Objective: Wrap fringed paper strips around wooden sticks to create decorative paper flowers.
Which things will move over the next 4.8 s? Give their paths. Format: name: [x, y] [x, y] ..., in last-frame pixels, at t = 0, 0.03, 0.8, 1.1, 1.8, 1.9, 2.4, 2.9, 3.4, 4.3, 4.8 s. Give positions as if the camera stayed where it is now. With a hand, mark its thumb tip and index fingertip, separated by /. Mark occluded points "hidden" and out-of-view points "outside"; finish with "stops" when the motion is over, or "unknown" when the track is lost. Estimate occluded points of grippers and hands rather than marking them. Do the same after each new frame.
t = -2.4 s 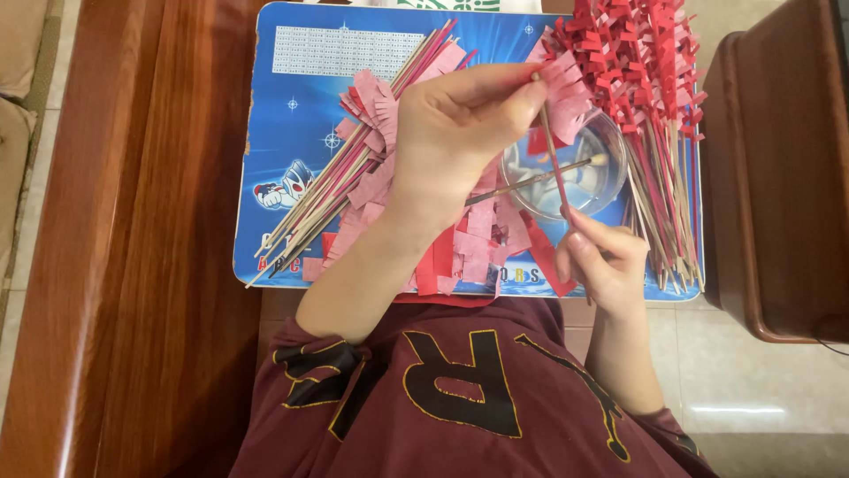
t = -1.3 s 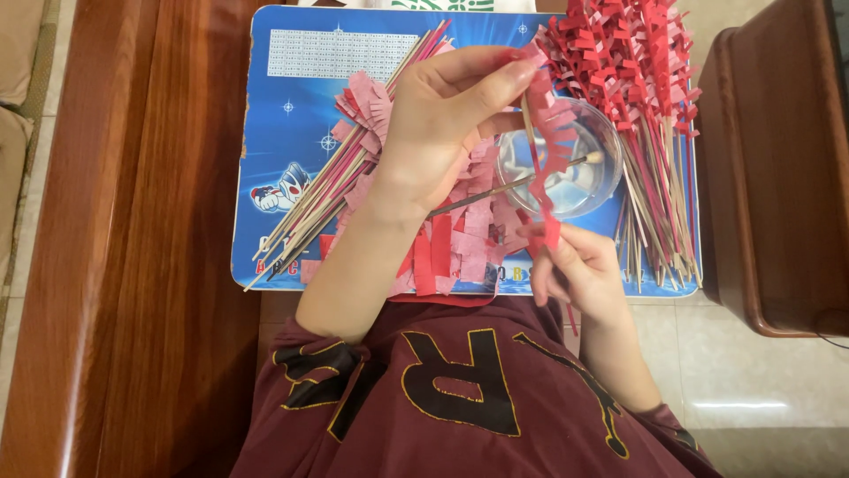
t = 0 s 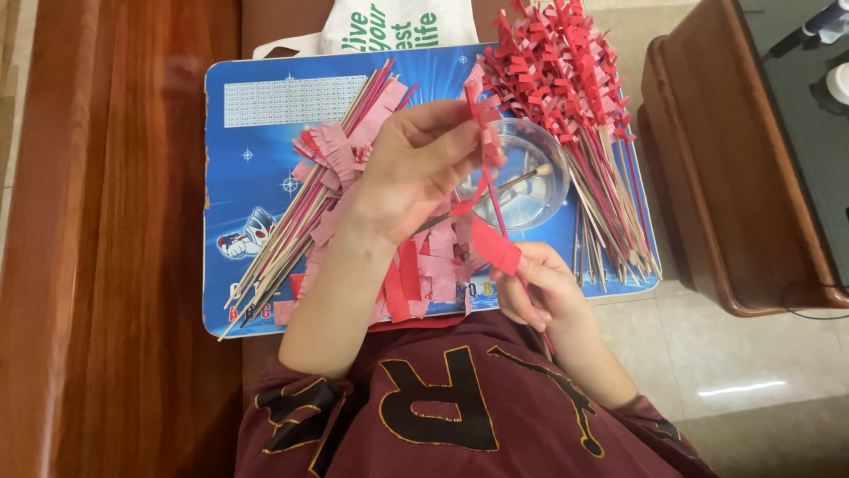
thin red wooden stick: [501, 226] [501, 226] [484, 193] [487, 198] [492, 197] [490, 200] [492, 184] [495, 187] [497, 183] [499, 179] [517, 185]
red and pink fringed paper strip: [488, 166] [487, 166] [471, 130] [481, 134] [484, 135] [486, 127] [490, 127] [494, 119] [501, 122] [491, 113] [513, 107]
left hand: [464, 132]/[484, 112] [462, 130]/[480, 112] [445, 111]/[468, 101] [448, 119]/[472, 97] [459, 127]/[467, 108] [457, 127]/[463, 108] [467, 134]/[484, 118] [468, 140]/[482, 125] [473, 143]/[489, 125] [487, 144]/[493, 128] [495, 160]/[520, 144]
right hand: [525, 260]/[499, 281] [523, 256]/[496, 275] [512, 238]/[493, 242] [517, 242]/[497, 256] [502, 252]/[485, 238] [501, 245]/[485, 234] [508, 243]/[484, 242] [515, 238]/[488, 249] [517, 239]/[494, 253] [514, 239]/[495, 238] [532, 232]/[506, 241]

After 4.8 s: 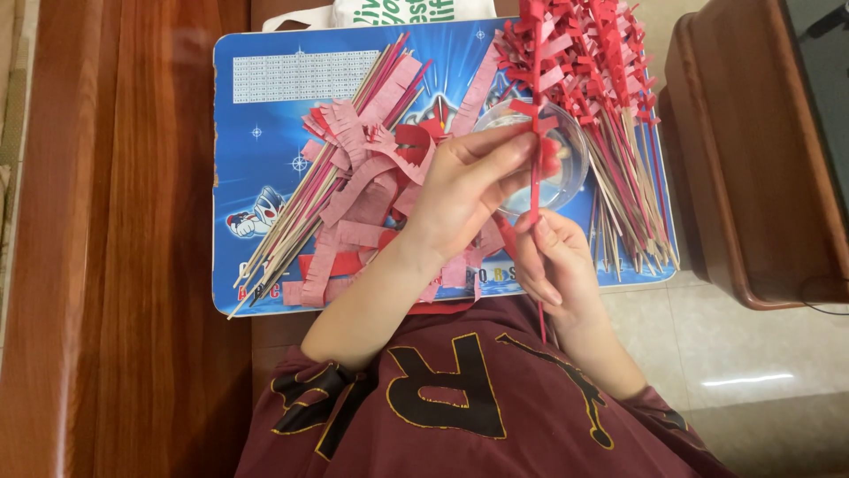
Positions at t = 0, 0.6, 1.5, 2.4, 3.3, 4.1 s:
thin red wooden stick: [536, 170] [516, 164] [522, 170] [508, 160] [528, 174] [511, 156]
red and pink fringed paper strip: [536, 86] [511, 90] [517, 86] [487, 84] [503, 91] [478, 81]
left hand: [514, 143]/[542, 127] [508, 131]/[517, 119] [514, 136]/[522, 122] [489, 132]/[504, 120] [508, 141]/[525, 132] [491, 124]/[502, 112]
right hand: [549, 220]/[522, 228] [522, 223]/[496, 222] [548, 219]/[516, 199] [553, 170]/[541, 152] [607, 172]/[573, 147] [523, 199]/[523, 178]

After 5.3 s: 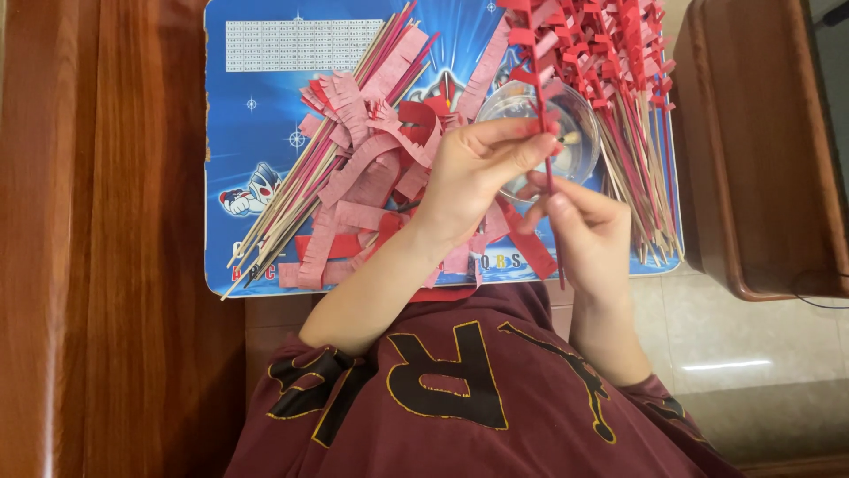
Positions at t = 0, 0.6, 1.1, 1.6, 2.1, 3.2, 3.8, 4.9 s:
thin red wooden stick: [545, 139] [541, 140] [544, 156] [538, 151] [758, 115] hidden hidden hidden
red and pink fringed paper strip: [537, 64] [535, 69] [539, 67] [524, 65] [802, 37] hidden hidden hidden
left hand: [538, 147]/[553, 128] [534, 144]/[550, 131] [536, 143]/[561, 138] [532, 155]/[555, 157] [474, 111]/[509, 98] [416, 134]/[429, 113] [322, 150]/[312, 139] [310, 141]/[302, 139]
right hand: [551, 200]/[535, 176] [540, 201]/[526, 184] [549, 206]/[522, 199] [563, 216]/[524, 227] [737, 161]/[710, 157] [681, 147]/[682, 140] [685, 157]/[694, 140] [674, 157]/[683, 142]

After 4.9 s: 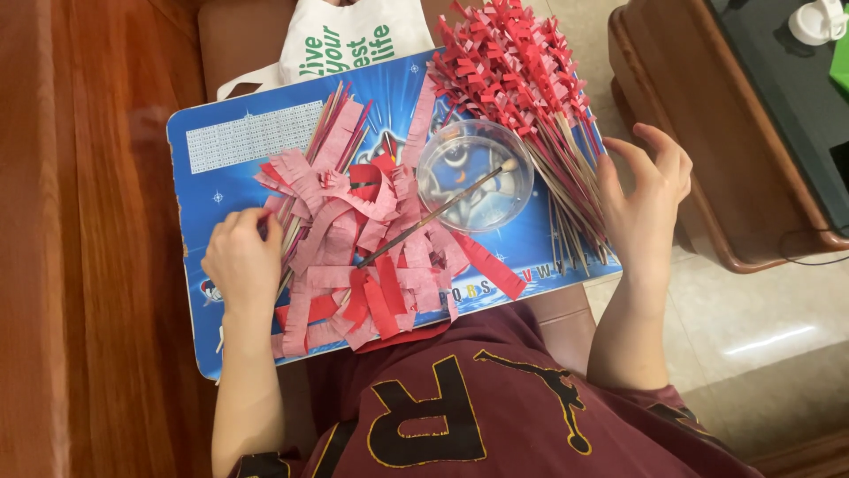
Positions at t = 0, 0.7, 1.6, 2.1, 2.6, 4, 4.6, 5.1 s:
thin red wooden stick: hidden [253, 188] [568, 159] [589, 177] [580, 194] [472, 163] [455, 170] [459, 170]
red and pink fringed paper strip: [365, 204] [365, 204] [365, 204] [365, 204] [363, 202] [396, 84] [420, 92] [415, 106]
left hand: [271, 216]/[264, 215] [237, 208]/[227, 203] [294, 203]/[295, 188] [309, 196]/[310, 185] [329, 201]/[327, 186] [371, 75]/[379, 63] [379, 85]/[376, 68] [382, 91]/[364, 65]
right hand: [601, 161]/[606, 145] [591, 169]/[591, 150] [590, 149]/[567, 159] [538, 163]/[525, 167] [544, 178]/[529, 181] [502, 226]/[495, 194] [493, 230]/[478, 195] [496, 230]/[483, 195]

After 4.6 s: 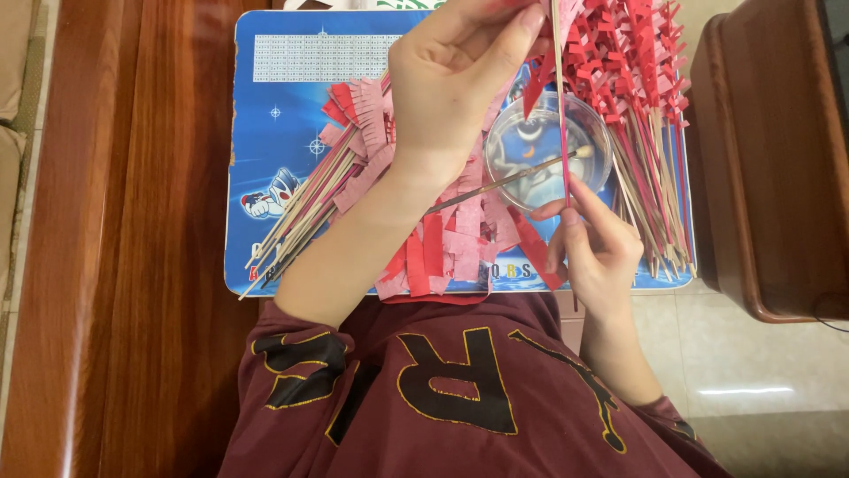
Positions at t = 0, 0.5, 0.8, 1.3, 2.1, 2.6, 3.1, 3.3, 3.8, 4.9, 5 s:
thin red wooden stick: [562, 139] [567, 139] [569, 139] [563, 144] [552, 154] [557, 161] [550, 169] [548, 172] [552, 177] [567, 167] [564, 167]
red and pink fringed paper strip: [554, 46] [546, 60] [540, 66] [544, 51] [572, 68] [576, 76] [574, 103] [570, 111] [575, 122] [588, 112] [589, 112]
left hand: [526, 25]/[529, 6] [528, 32]/outside [529, 34]/[524, 7] [529, 31]/[527, 4] [519, 35]/outside [527, 43]/[526, 4] [528, 50]/[531, 10] [529, 57]/[531, 12] [550, 79]/[549, 15] [512, 59]/[535, 22] [522, 52]/[535, 20]
right hand: [570, 212]/[567, 173] [573, 213]/[571, 174] [575, 214]/[573, 175] [567, 212]/[565, 175] [553, 213]/[557, 177] [558, 209]/[562, 180] [556, 218]/[555, 188] [558, 223]/[549, 194] [550, 218]/[547, 192] [569, 210]/[560, 194] [566, 215]/[563, 184]

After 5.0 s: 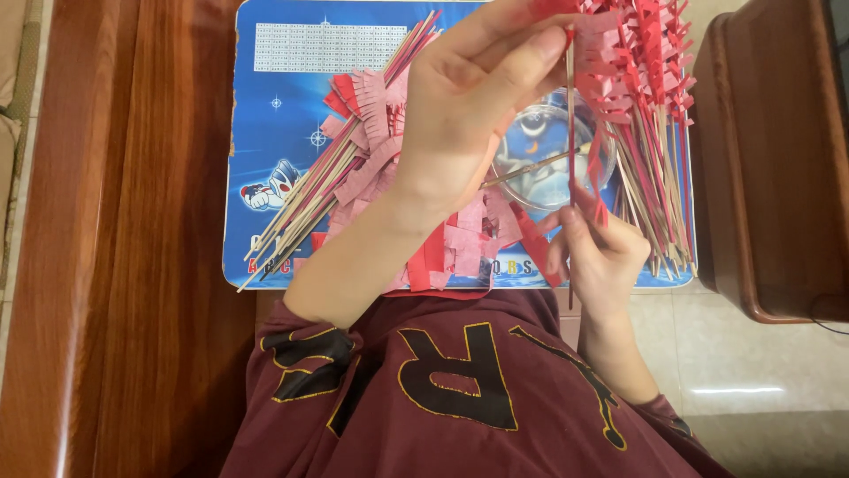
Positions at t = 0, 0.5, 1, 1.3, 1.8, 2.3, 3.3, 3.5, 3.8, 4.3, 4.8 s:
thin red wooden stick: [572, 162] [564, 166] [557, 169] [556, 168] [556, 168] [555, 170] [555, 169] [554, 168] stops
red and pink fringed paper strip: [601, 106] [603, 101] [594, 108] [584, 118] [584, 111] [585, 100] [594, 101] [590, 100] [582, 99] [576, 88] [581, 86]
left hand: [536, 43]/[549, 10] [544, 62]/[540, 10] [541, 67]/[537, 11] [535, 58]/[544, 9] [539, 58]/[547, 6] [535, 47]/[558, 32] [545, 62]/[560, 35] [547, 58]/[562, 36] [547, 59]/[565, 27] [542, 51]/[558, 33] [549, 58]/[576, 46]
right hand: [571, 211]/[569, 180] [567, 220]/[564, 189] [562, 223]/[558, 194] [567, 233]/[547, 227] [569, 231]/[543, 208] [566, 225]/[543, 207] [562, 225]/[536, 205] [565, 228]/[538, 206] [559, 233]/[536, 207] [552, 222]/[523, 210] [555, 233]/[518, 230]

